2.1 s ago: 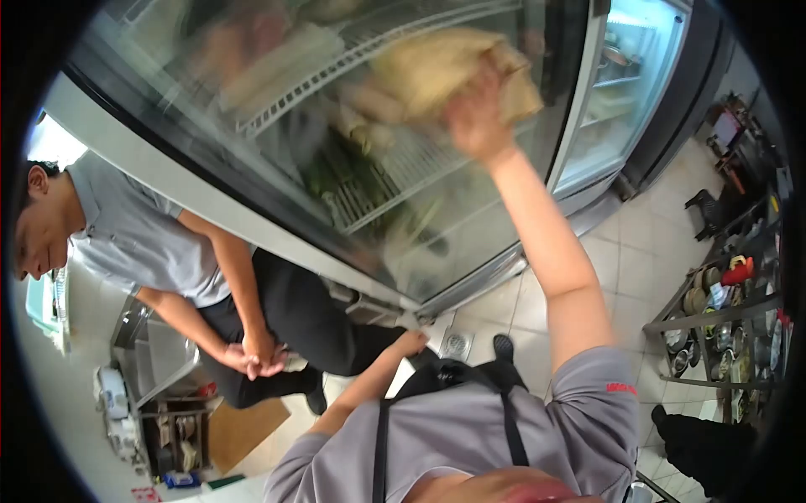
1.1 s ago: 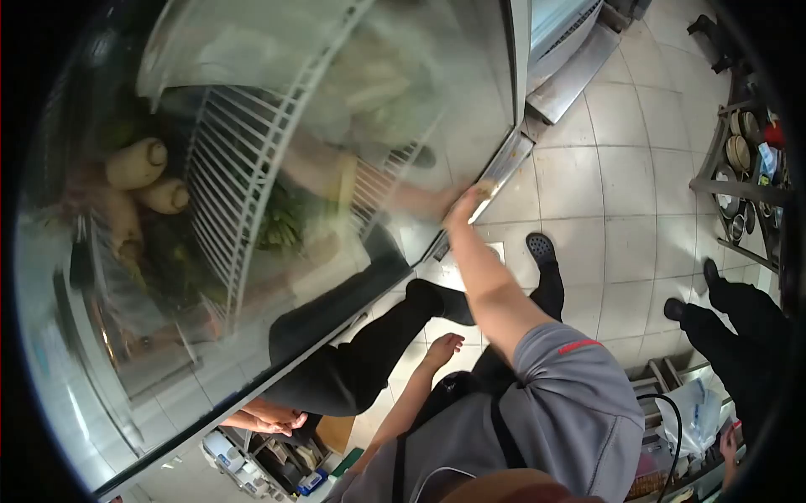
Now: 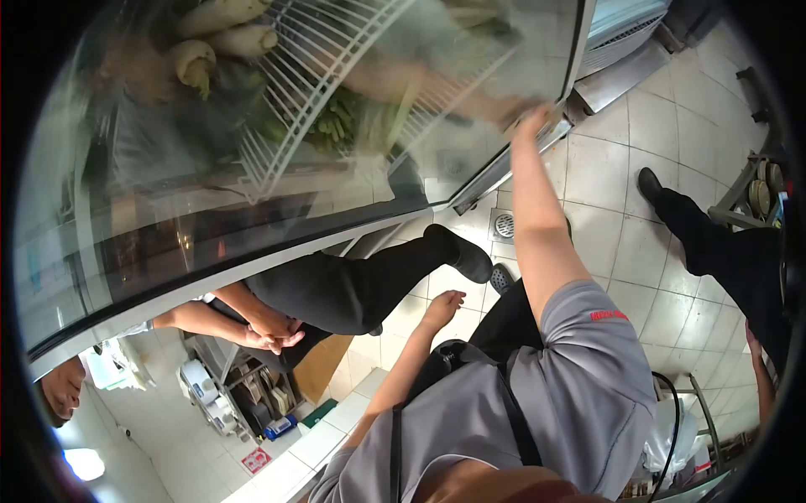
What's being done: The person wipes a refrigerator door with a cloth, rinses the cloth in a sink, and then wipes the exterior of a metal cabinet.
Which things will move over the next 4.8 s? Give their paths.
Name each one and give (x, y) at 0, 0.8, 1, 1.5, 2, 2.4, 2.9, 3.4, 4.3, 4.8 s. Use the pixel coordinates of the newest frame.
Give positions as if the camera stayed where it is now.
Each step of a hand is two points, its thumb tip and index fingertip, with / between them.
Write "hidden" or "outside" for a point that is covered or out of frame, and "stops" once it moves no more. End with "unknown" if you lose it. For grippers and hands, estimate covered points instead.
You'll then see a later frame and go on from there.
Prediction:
yellow cleaning cloth: (544, 116) (89, 150) (350, 236) (347, 385) (349, 443) (302, 432) (253, 415) (214, 377) (208, 373) (250, 424)
left hand: (458, 293)/(463, 293) (448, 315)/(449, 307) (431, 340)/(436, 333) (408, 430)/(412, 421) (350, 454)/(350, 446) (320, 446)/(322, 440) (290, 432)/(292, 427) (241, 397)/(244, 394) (216, 364)/(218, 361) (224, 370)/(221, 364)
right hand: (543, 102)/(528, 92) (157, 176)/(101, 168) (373, 232)/(349, 243) (453, 361)/(452, 362) (348, 433)/(348, 440) (295, 432)/(297, 433) (248, 415)/(250, 413) (211, 378)/(210, 372) (207, 381)/(204, 370) (251, 429)/(247, 421)

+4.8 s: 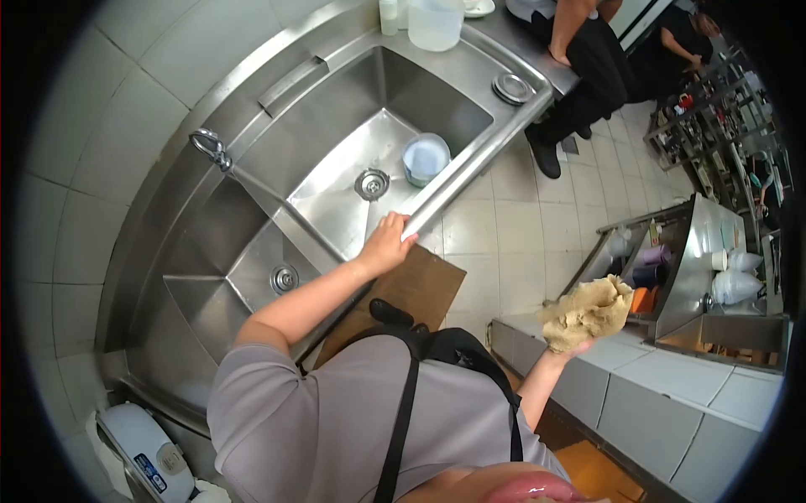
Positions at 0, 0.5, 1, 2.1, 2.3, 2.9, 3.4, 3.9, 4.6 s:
yellow cleaning cloth: (587, 313) (490, 262) (435, 215) (434, 196) (405, 230) (391, 257) (388, 245) (418, 221) (397, 243)
left hand: (414, 234)/(406, 215) (432, 242)/(435, 210) (428, 240)/(427, 206) (419, 240)/(421, 207) (420, 239)/(423, 207) (416, 241)/(413, 205) (414, 240)/(411, 206) (418, 240)/(418, 206) (419, 240)/(422, 206)
right hand: (602, 317)/(596, 290) (510, 260)/(503, 245) (424, 211)/(414, 207) (441, 185)/(440, 184) (396, 238)/(402, 227) (400, 248)/(394, 252) (381, 243)/(388, 229) (402, 226)/(404, 220) (388, 238)/(395, 234)

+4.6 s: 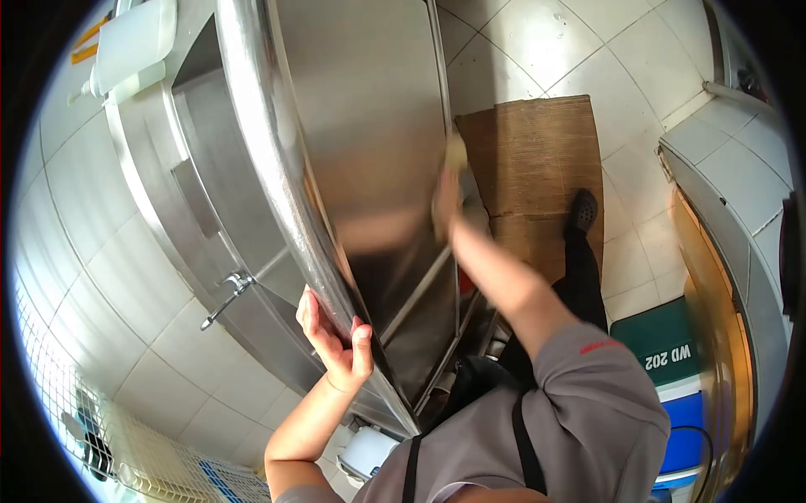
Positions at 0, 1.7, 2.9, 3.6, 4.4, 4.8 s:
yellow cleaning cloth: (451, 170) (457, 257) (406, 356) (444, 236) (460, 138) (470, 53)
left hand: (359, 324)/(304, 292) (413, 409)/(375, 384) (410, 404)/(365, 393) (410, 409)/(362, 389) (405, 406)/(370, 379) (405, 410)/(358, 382)
right hand: (434, 176)/(440, 160) (442, 274)/(453, 263) (400, 383)/(398, 367) (432, 239)/(434, 221) (449, 133)/(438, 128) (504, 38)/(479, 21)

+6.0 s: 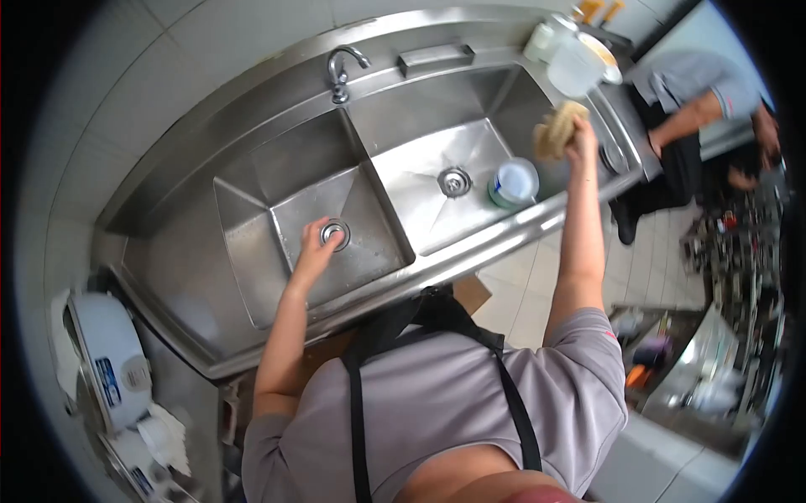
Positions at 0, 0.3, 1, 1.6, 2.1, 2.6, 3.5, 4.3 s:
yellow cleaning cloth: (558, 130) (571, 114) (354, 73) (371, 99) (387, 123) (414, 111) hidden (404, 89)
left hand: (339, 234)/(326, 219) (319, 252)/(310, 250) (327, 217)/(314, 211) (368, 106)/(369, 108) (382, 101)/(373, 98) (366, 82)/(379, 84) (374, 104)/(385, 104) (387, 86)/(390, 90)
right hand: (574, 114)/(568, 108) (559, 102)/(558, 101) (343, 73)/(346, 74) (371, 96)/(368, 99) (358, 85)/(359, 93) (364, 81)/(374, 89) (371, 99)/(376, 109) (393, 74)/(392, 77)

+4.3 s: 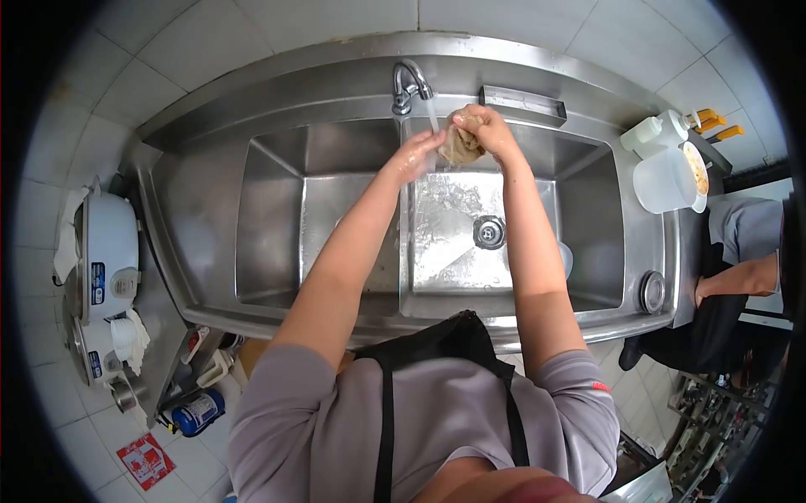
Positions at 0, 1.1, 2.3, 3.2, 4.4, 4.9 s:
yellow cleaning cloth: (461, 141) (449, 166) (444, 151) (456, 141) (460, 171) (522, 177)
left hand: (444, 129)/(449, 130) (453, 147)/(454, 145) (438, 144)/(435, 134) (471, 165)/(462, 161) (470, 155)/(473, 144) (524, 197)/(532, 173)
right hand: (455, 118)/(454, 120) (463, 159)/(477, 142) (440, 156)/(443, 150) (451, 111)/(460, 106) (463, 151)/(445, 142) (524, 186)/(536, 174)

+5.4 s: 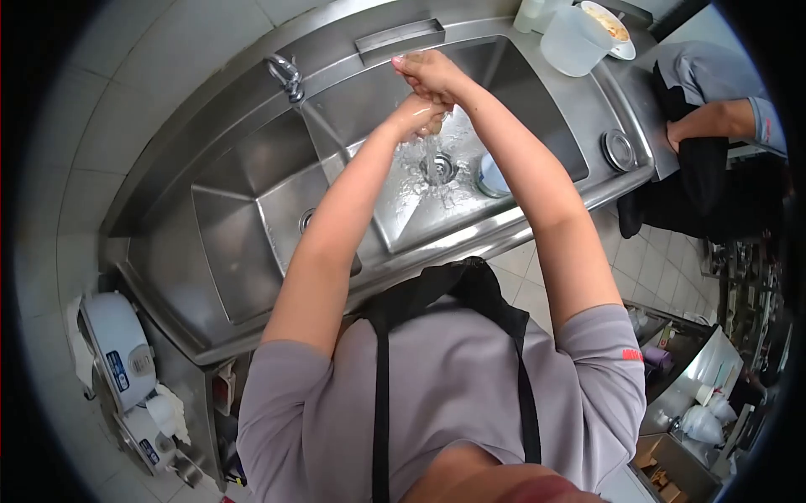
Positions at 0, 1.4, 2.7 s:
yellow cleaning cloth: (432, 121) (306, 175) (247, 430)
left hand: (459, 108)/(445, 111) (315, 193)/(299, 180) (225, 430)/(230, 424)
right hand: (391, 59)/(399, 72) (290, 150)/(291, 147) (240, 427)/(233, 420)

